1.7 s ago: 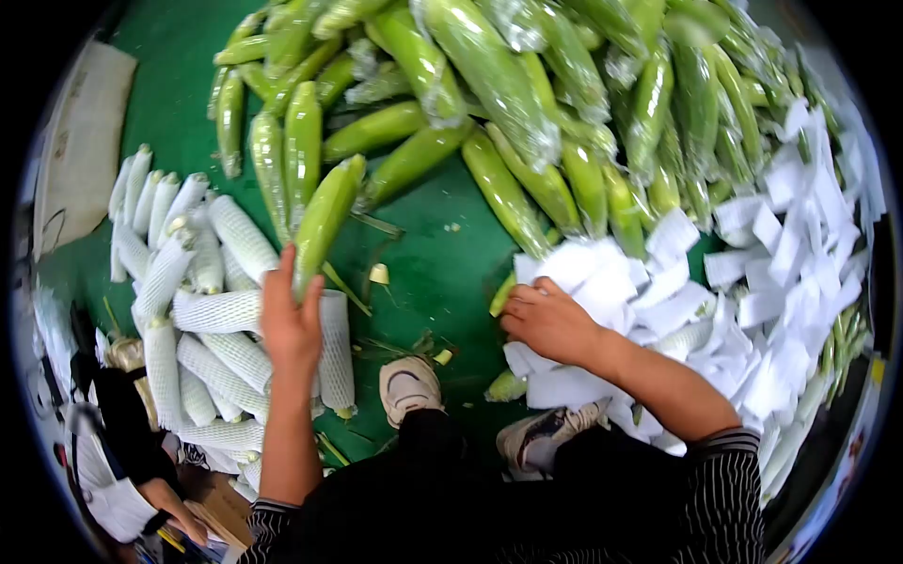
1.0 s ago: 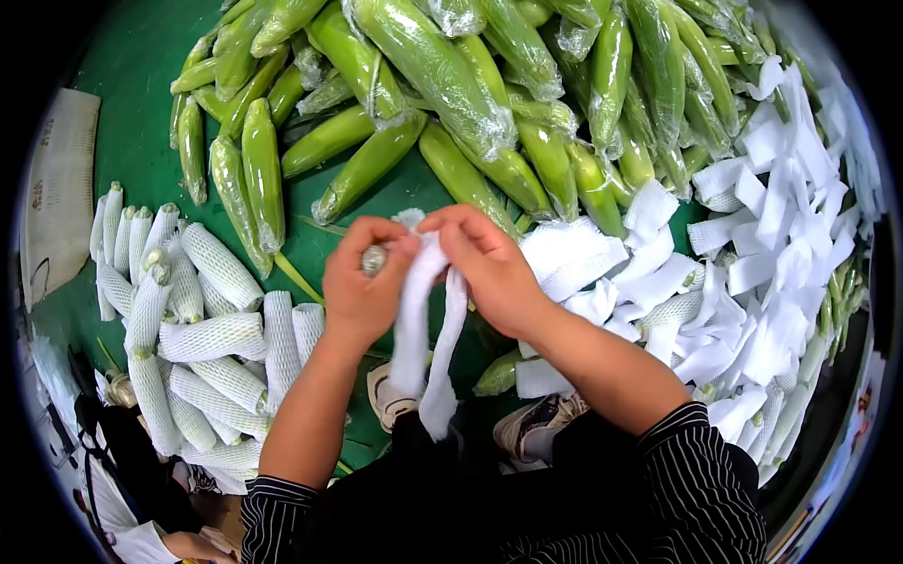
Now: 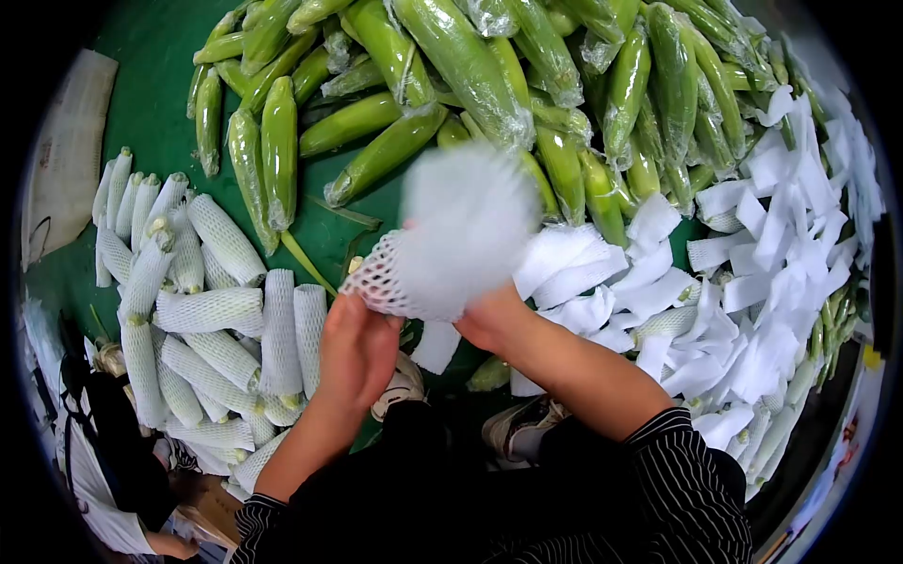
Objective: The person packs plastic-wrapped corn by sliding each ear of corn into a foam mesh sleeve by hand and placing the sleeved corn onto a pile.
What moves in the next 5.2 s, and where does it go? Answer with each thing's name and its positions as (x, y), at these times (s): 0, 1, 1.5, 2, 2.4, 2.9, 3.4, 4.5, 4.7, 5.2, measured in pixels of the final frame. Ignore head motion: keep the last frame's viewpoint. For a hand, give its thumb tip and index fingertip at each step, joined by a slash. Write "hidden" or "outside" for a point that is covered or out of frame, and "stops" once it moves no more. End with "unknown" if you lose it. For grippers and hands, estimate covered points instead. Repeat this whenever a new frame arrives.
plastic-wrapped corn ear: (430, 261) (214, 445) hidden hidden hidden hidden hidden hidden hidden hidden
white foam mesh sleeve: (449, 240) (213, 450) hidden hidden hidden hidden hidden hidden hidden hidden
plastic-wrapped corn ear: (385, 152) (385, 152) (385, 152) (385, 152) (385, 152) (374, 165) hidden (409, 292) (223, 387) hidden
white foam mesh sleeve: (437, 343) (437, 343) (413, 317) (403, 324) (341, 331) (380, 314) (553, 219) (405, 291) (212, 387) hidden
plastic-wrapped corn ear: (279, 149) (279, 149) (279, 149) (279, 149) (279, 149) (279, 149) (279, 149) (279, 149) (279, 149) (276, 131)
left hand: (351, 300)/(379, 260) (382, 305)/(388, 306) (416, 313)/(399, 289) (384, 291)/(370, 248) (378, 239)/(372, 234) (351, 207)/(356, 170) (456, 275)/(476, 245) (402, 262)/(412, 265) (389, 270)/(389, 270) (265, 192)/(244, 161)
right hand: (432, 238)/(412, 228) (265, 401)/(261, 376) (448, 315)/(441, 302) (399, 323)/(410, 312) (411, 279)/(426, 268) (447, 263)/(457, 257) (506, 201)/(474, 185) (431, 246)/(408, 252) (301, 356)/(293, 322) (502, 302)/(496, 300)

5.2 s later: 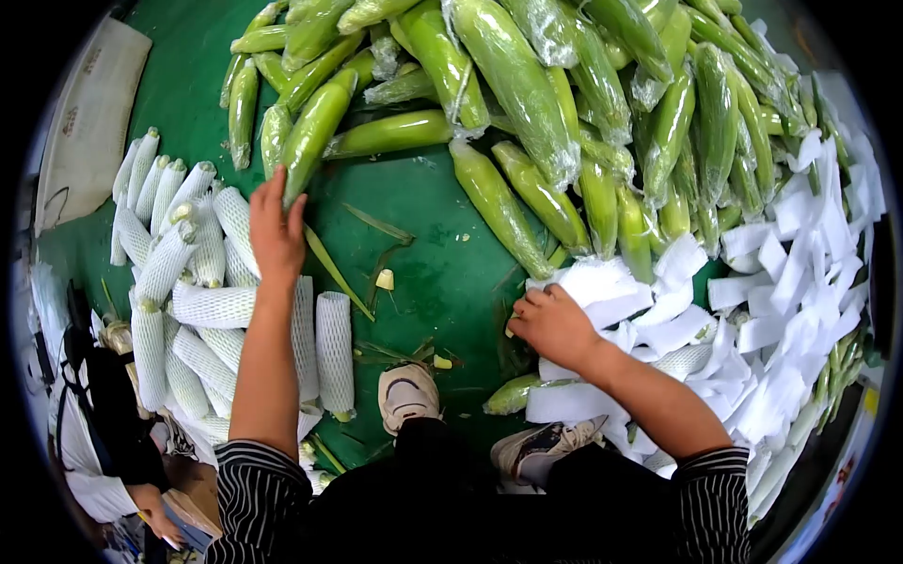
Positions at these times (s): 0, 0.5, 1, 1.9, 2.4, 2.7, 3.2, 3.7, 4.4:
plastic-wrapped corn ear: (315, 133) (357, 179) (404, 294) (446, 323) (464, 335) (414, 343) hidden hidden hidden
white foam mesh sleeve: (571, 286) (532, 323) (445, 337) (545, 286) (463, 331) (416, 334) hidden hidden hidden
plastic-wrapped corn ear: (274, 138) (274, 138) (274, 138) (274, 138) (274, 138) (274, 138) (274, 138) (297, 198) hidden
white foam mesh sleeve: hidden hidden hidden hidden (576, 312) (576, 312) (466, 310) (489, 331) (587, 381)
left hand: (299, 195)/(280, 161) (398, 146)/(384, 114) (446, 295)/(430, 270) (434, 353)/(457, 322) (393, 323)/(415, 308) (394, 318)/(405, 308) (362, 274)/(347, 266) (290, 246)/(265, 226) (481, 311)/(494, 280)
right hand: (530, 330)/(523, 328) (523, 258)/(529, 247) (469, 345)/(461, 291) (498, 267)/(460, 250) (470, 282)/(453, 277) (435, 290)/(423, 288) (432, 293)/(427, 256) (478, 291)/(484, 266) (507, 281)/(486, 226)

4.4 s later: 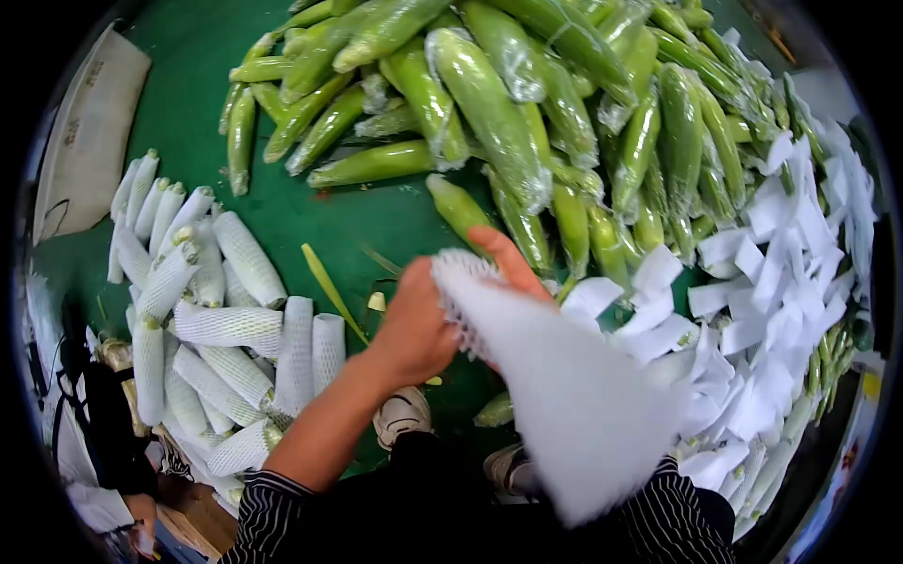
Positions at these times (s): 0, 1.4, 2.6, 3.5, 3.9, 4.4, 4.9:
plastic-wrapped corn ear: (518, 219) (518, 219) (375, 303) (448, 313) (381, 347) (419, 403) (199, 391)
white foam mesh sleeve: hidden (568, 335) (428, 360) (446, 312) (387, 346) (420, 395) (197, 393)
left hand: (465, 322)/(476, 294) (477, 326)/(479, 313) (415, 295)/(404, 292) (391, 312)/(409, 303) (374, 330)/(387, 327) (394, 347)/(388, 359) (413, 376)/(409, 366)
right hand: (485, 291)/(467, 246) (430, 333)/(424, 316) (433, 361)/(456, 341) (450, 295)/(447, 281) (428, 318)/(419, 315) (429, 336)/(418, 338) (392, 407)/(382, 391)

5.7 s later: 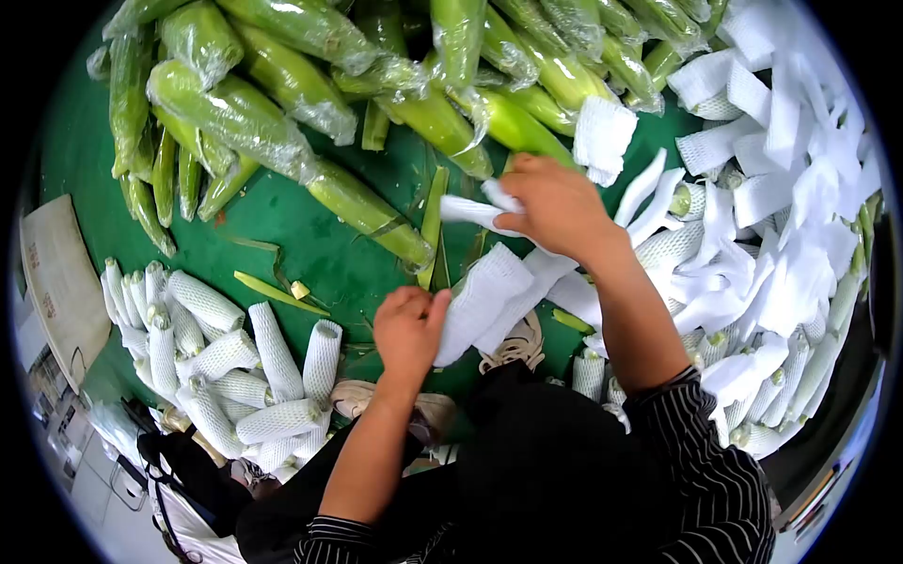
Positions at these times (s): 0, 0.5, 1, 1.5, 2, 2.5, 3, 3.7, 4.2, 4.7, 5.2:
plastic-wrapped corn ear: (405, 353) (386, 344) (259, 347) (239, 344) (295, 335) (340, 327) (184, 436) (254, 327) (261, 281) (269, 308) (269, 308)
white foam mesh sleeve: (477, 213) (459, 221) (328, 353) (294, 357) (296, 305) (343, 323) (185, 436) (254, 327) (261, 280) (269, 305) (269, 305)
plastic-wrapped corn ear: (368, 214) (368, 214) (368, 214) (368, 214) (368, 214) (368, 214) (368, 214) (368, 214) (368, 214) (353, 188) (368, 258)
white foam mesh sleeve: (480, 300) (484, 343) (484, 343) (484, 343) (484, 343) (484, 343) (484, 343) (361, 349) (366, 344) (433, 301) (586, 226)
white foam mesh sleeve: (502, 196) (457, 206) (347, 156) stops
left hand: (448, 304)/(432, 295) (463, 293)/(433, 262) (275, 316)/(241, 297) (235, 313)/(248, 309) (294, 365)/(274, 341) (307, 344)/(307, 315) (366, 311)/(335, 291) (350, 325)/(336, 292) (284, 293)/(243, 283) (409, 252)/(413, 241) (367, 289)/(357, 271)
right hand: (504, 222)/(516, 198) (438, 227)/(441, 189) (257, 297)/(278, 282) (275, 325)/(280, 314) (264, 307)/(254, 293) (321, 276)/(315, 274) (261, 327)/(252, 299) (356, 310)/(355, 290) (351, 286)/(373, 276) (440, 194)/(440, 205) (455, 199)/(391, 171)

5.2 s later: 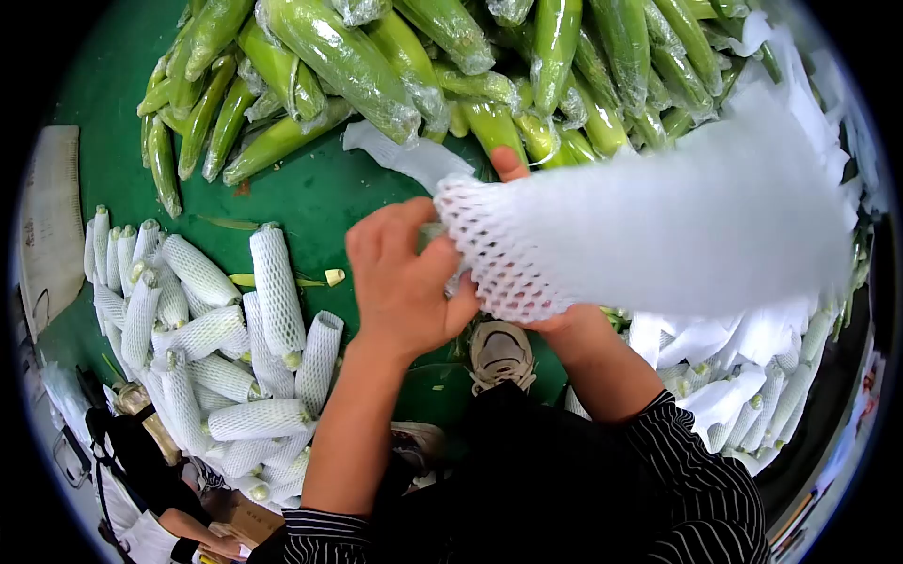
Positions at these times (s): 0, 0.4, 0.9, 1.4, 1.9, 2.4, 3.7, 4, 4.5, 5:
plastic-wrapped corn ear: (435, 240) (414, 250) (397, 258) (387, 263) (112, 439) hidden hidden hidden hidden hidden
white foam mesh sleeve: (635, 233) (575, 337) (432, 269) (387, 266) (125, 436) hidden hidden hidden hidden hidden
plastic-wrapped corn ear: (495, 131) (495, 131) (495, 131) (495, 131) (495, 131) (495, 131) (492, 98) (514, 156) (463, 225) (437, 262)
white foam mesh sleeve: (461, 312) (461, 312) (461, 312) (461, 312) (461, 312) (482, 308) (587, 277) (729, 338) (611, 253) (508, 257)
left hand: (446, 261)/(452, 236) (422, 244)/(427, 218) (346, 240)/(362, 220) (361, 248)/(363, 245) (328, 300)/(328, 296) (424, 316)/(401, 287) (534, 195)/(536, 192) (591, 248)/(592, 242) (502, 279)/(520, 246) (436, 265)/(465, 243)
right hand: (559, 188)/(495, 159) (489, 200)/(454, 148) (437, 167)/(410, 164) (410, 199)/(395, 198) (191, 379)/(182, 340) (447, 301)/(428, 273) (617, 248)/(635, 265) (642, 253)/(636, 264) (561, 218)/(529, 203) (510, 217)/(493, 214)

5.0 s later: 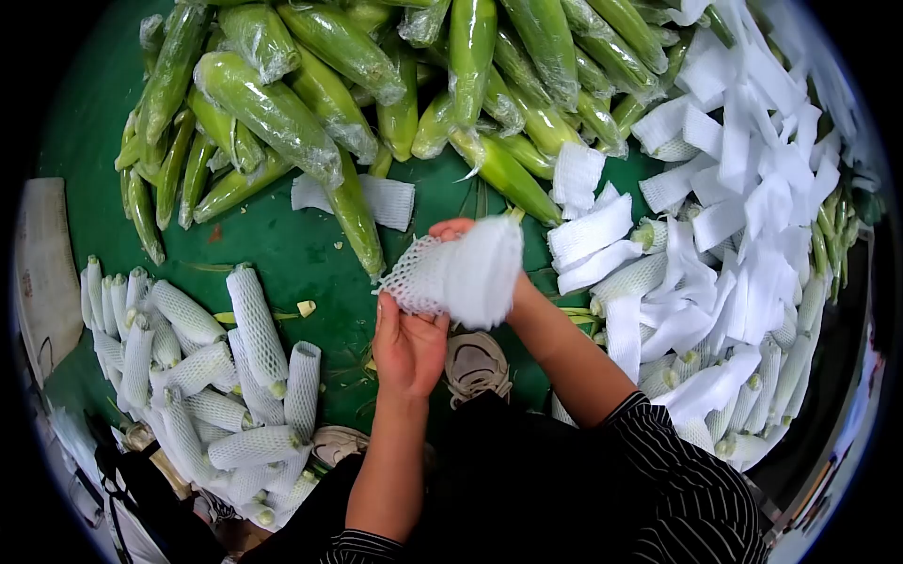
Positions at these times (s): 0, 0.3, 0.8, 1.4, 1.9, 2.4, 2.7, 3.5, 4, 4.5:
plastic-wrapped corn ear: (395, 285) (392, 299) (184, 413) (203, 305) stops
white foam mesh sleeve: (454, 274) (397, 297) (184, 412) (203, 305) stops
plastic-wrapped corn ear: (354, 216) (354, 216) (341, 202) (328, 274) (341, 279) (399, 297) (392, 305) (389, 325) (388, 337) (383, 328)
white foam mesh sleeve: (354, 197) (354, 197) (361, 197) (412, 276) (374, 318) (589, 299) (548, 317) (397, 369) (385, 404) (383, 381)
left hand: (382, 290)/(409, 266) (398, 299)/(386, 286) (377, 240)/(324, 224) (352, 241)/(322, 204) (358, 253)/(353, 248) (430, 316)/(423, 292) (419, 324)/(421, 306) (355, 336)/(388, 317) (355, 345)/(379, 318) (396, 347)/(388, 327)
right hand: (449, 235)/(434, 234) (409, 262)/(394, 265) (397, 203)/(409, 186) (424, 228)/(434, 216) (382, 306)/(391, 271) (523, 243)/(493, 222) (450, 247)/(445, 231) (407, 260)/(419, 285) (395, 266)/(401, 289) (382, 271)/(396, 293)

